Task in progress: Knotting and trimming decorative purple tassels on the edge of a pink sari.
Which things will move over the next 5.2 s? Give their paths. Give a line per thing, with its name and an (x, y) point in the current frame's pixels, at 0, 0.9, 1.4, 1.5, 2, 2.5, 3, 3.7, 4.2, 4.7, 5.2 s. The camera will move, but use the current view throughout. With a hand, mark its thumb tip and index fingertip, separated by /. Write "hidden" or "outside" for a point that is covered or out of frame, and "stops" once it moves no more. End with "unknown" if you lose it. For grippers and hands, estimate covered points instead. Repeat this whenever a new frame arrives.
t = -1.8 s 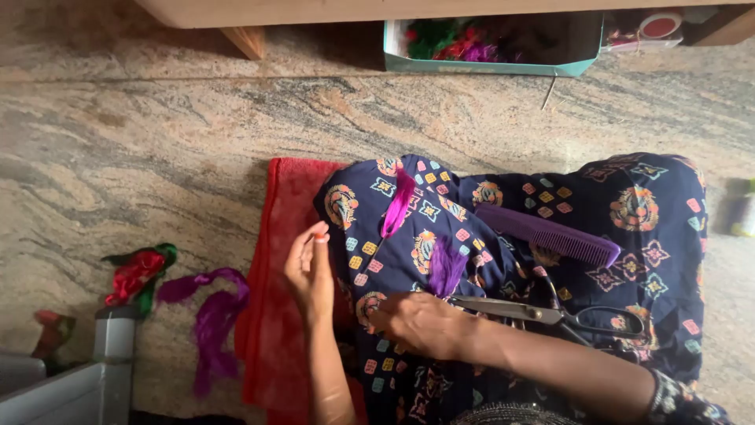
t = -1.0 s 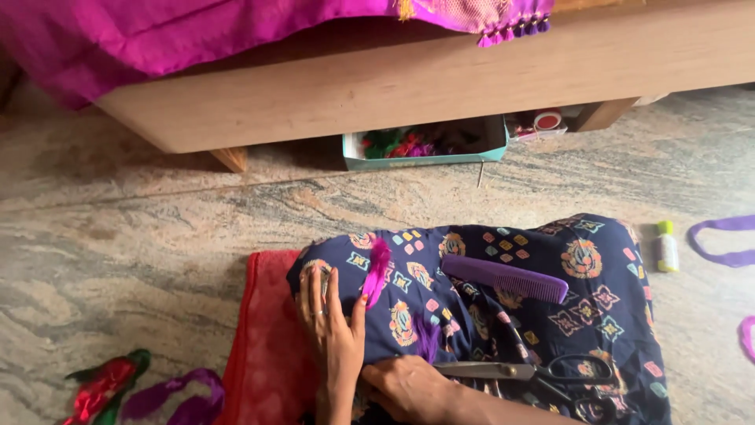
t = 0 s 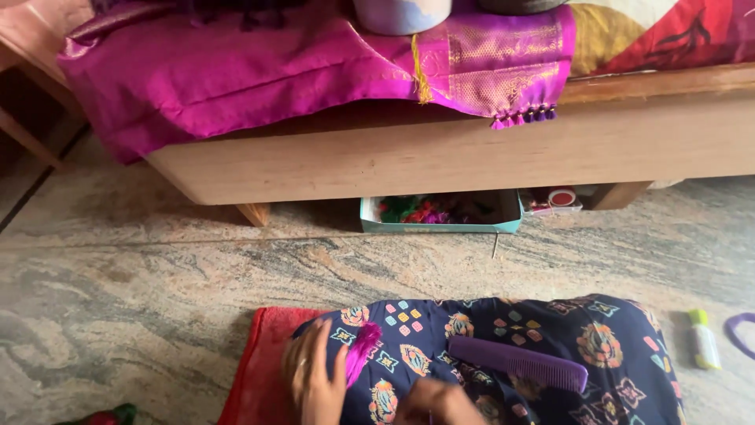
purple thread bundle on a needle: hidden (466, 206) (461, 186) (465, 184) (468, 179) (463, 185) (459, 189) (467, 190) (472, 178) (481, 188) (488, 186)
pink sari with gold border: (295, 68) (307, 84) (323, 79) (323, 80) (324, 76) (330, 75) (330, 71) (336, 71) (354, 72) (355, 75) (348, 73)
left hand: (345, 347)/(324, 322) (457, 135)/(456, 144) (455, 138)/(455, 154) (456, 137)/(459, 153) (454, 136)/(453, 152) (451, 134)/(455, 142) (458, 133)/(468, 138) (459, 132)/(452, 154) (463, 134)/(457, 150) (468, 118)/(480, 132) (477, 119)/(480, 145)
right hand: outside (475, 168)/(471, 162) (468, 153)/(469, 149) (468, 153)/(469, 147) (468, 149)/(469, 147) (467, 148)/(465, 141) (466, 150)/(464, 147) (469, 153)/(468, 148) (483, 140)/(506, 118) (483, 138)/(476, 134) (496, 133)/(487, 131)

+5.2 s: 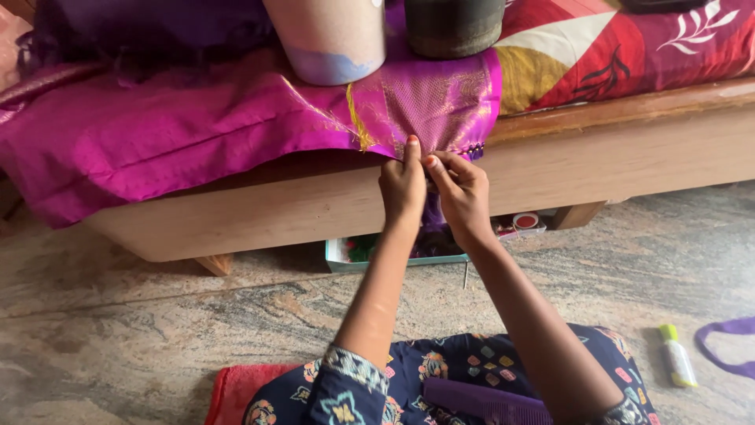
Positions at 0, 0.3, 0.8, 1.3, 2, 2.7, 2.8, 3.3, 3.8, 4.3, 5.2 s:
purple thread bundle on a needle: (433, 213) (427, 181) (434, 193) (435, 196) (438, 193) (435, 195) (432, 194) (430, 177) (432, 153) (427, 151) (421, 189)
pink sari with gold border: (260, 116) (254, 118) (265, 126) (272, 127) (276, 128) (281, 131) (278, 132) (282, 134) (276, 133) (264, 128) (274, 133)
left hand: (417, 144)/(425, 169) (432, 168)/(427, 151) (429, 156)/(443, 155) (429, 158)/(446, 149) (427, 159)/(444, 158) (422, 166)/(441, 156) (412, 169)/(430, 170) (414, 168)/(437, 169) (421, 169)/(438, 174) (418, 172)/(416, 150) (417, 184)/(403, 190)
right hand: (431, 161)/(423, 159) (439, 155)/(438, 151) (433, 136)/(430, 131) (432, 126)/(430, 122) (438, 120)/(438, 118) (448, 115)/(447, 117) (438, 118)/(435, 113) (451, 91)/(449, 92) (457, 67)/(457, 73) (463, 72)/(464, 75) (432, 273)/(419, 264)

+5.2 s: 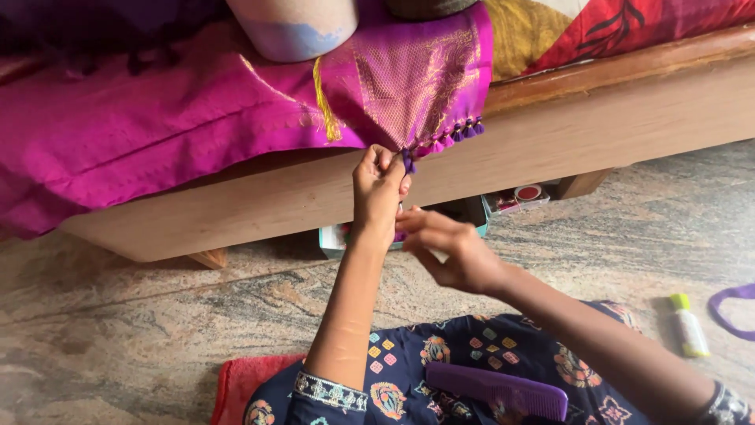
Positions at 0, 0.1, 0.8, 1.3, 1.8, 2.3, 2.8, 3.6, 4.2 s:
purple thread bundle on a needle: (408, 163) (408, 158) (409, 161) (411, 165) (406, 159) (407, 163) (403, 168) (407, 173) (400, 177)
purple plastic comb: (497, 390) (497, 390) (497, 390) (497, 390) (485, 247) (501, 154) (510, 204) (512, 193) (497, 385)
pink sari with gold border: (245, 111) (247, 105) (249, 105) (261, 96) (266, 96) (251, 97) (239, 98) (245, 104) (233, 98)
left hand: (404, 158)/(389, 165) (404, 155)/(388, 162) (395, 153)/(405, 150) (405, 140)/(411, 137) (398, 132)/(406, 134) (399, 141)/(407, 144) (399, 143)/(408, 149) (400, 147)/(410, 152) (401, 159)/(410, 160)
right hand: (422, 251)/(408, 243) (437, 227)/(416, 221) (407, 159)/(402, 160) (431, 248)/(437, 215) (482, 249)/(455, 238) (476, 160)/(453, 158) (496, 190)/(479, 174) (475, 179)/(457, 179) (458, 338)/(455, 351)

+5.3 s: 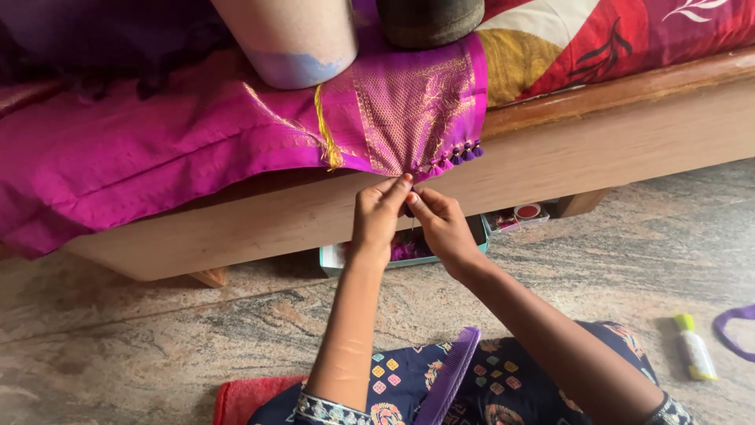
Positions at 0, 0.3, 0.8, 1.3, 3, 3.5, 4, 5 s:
purple thread bundle on a needle: (409, 203) (410, 196) (409, 201) (409, 206) (406, 188) (404, 185) (418, 185) (422, 192)
pink sari with gold border: (245, 132) (234, 133) (229, 131) (233, 136) (232, 126) (276, 119) (322, 112) (245, 119)
left hand: (409, 178)/(418, 186) (407, 179)/(414, 179) (402, 187)/(399, 193) (402, 187)/(408, 187) (403, 174)/(402, 173) (403, 173)/(404, 172) (414, 170)/(417, 168) (419, 175)/(429, 172)
right hand: (409, 194)/(400, 204) (452, 175)/(453, 165) (353, 140)/(346, 147) (375, 147)/(369, 153) unknown

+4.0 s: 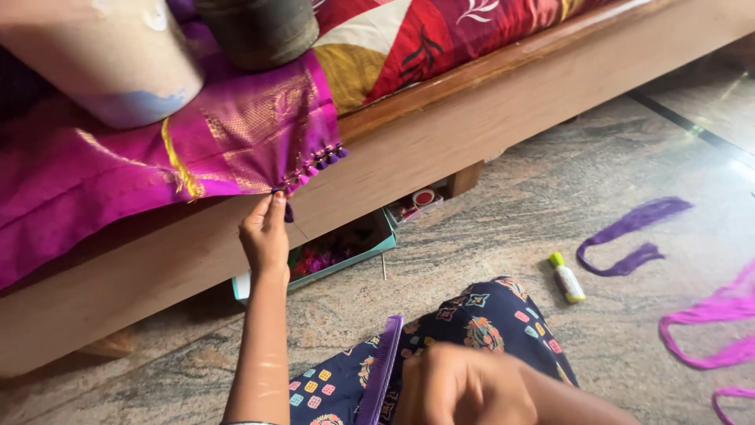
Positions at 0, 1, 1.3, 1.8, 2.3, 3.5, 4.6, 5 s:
purple thread bundle on a needle: (288, 209) (292, 215) (287, 210) (312, 273) (321, 333) (467, 309) (464, 328) (440, 340)
purple plastic comb: (381, 372) (381, 372) (381, 372) (381, 372) (381, 372) (533, 325) (525, 321) (515, 325)
pink sari with gold border: (165, 159) (66, 185) stops
left hand: (279, 196)/(284, 193) (282, 200)/(294, 194) (286, 222)/(278, 212) (330, 293)/(344, 265) (315, 316)/(328, 309) (463, 334)/(474, 328) (446, 350)/(454, 348) (415, 346)/(423, 344)

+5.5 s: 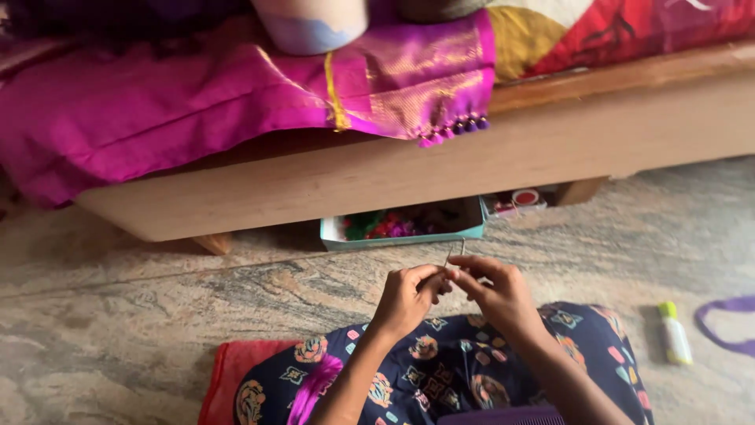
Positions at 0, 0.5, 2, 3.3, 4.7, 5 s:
purple thread bundle on a needle: (486, 297) (427, 236) (402, 204) hidden (409, 175) (411, 173)
pink sari with gold border: (248, 92) (229, 112) (243, 103) (238, 98) (237, 111) (235, 112)
left hand: (443, 275)/(452, 274) (392, 156)/(393, 160) (385, 146)/(395, 152) (390, 148)/(385, 147) (399, 146)/(412, 142) (398, 143)/(411, 137)
right hand: (456, 276)/(454, 263) (416, 197)/(408, 188) (398, 161)/(394, 158) (397, 140)/(393, 139) (411, 108)/(405, 106) (407, 101)/(401, 97)

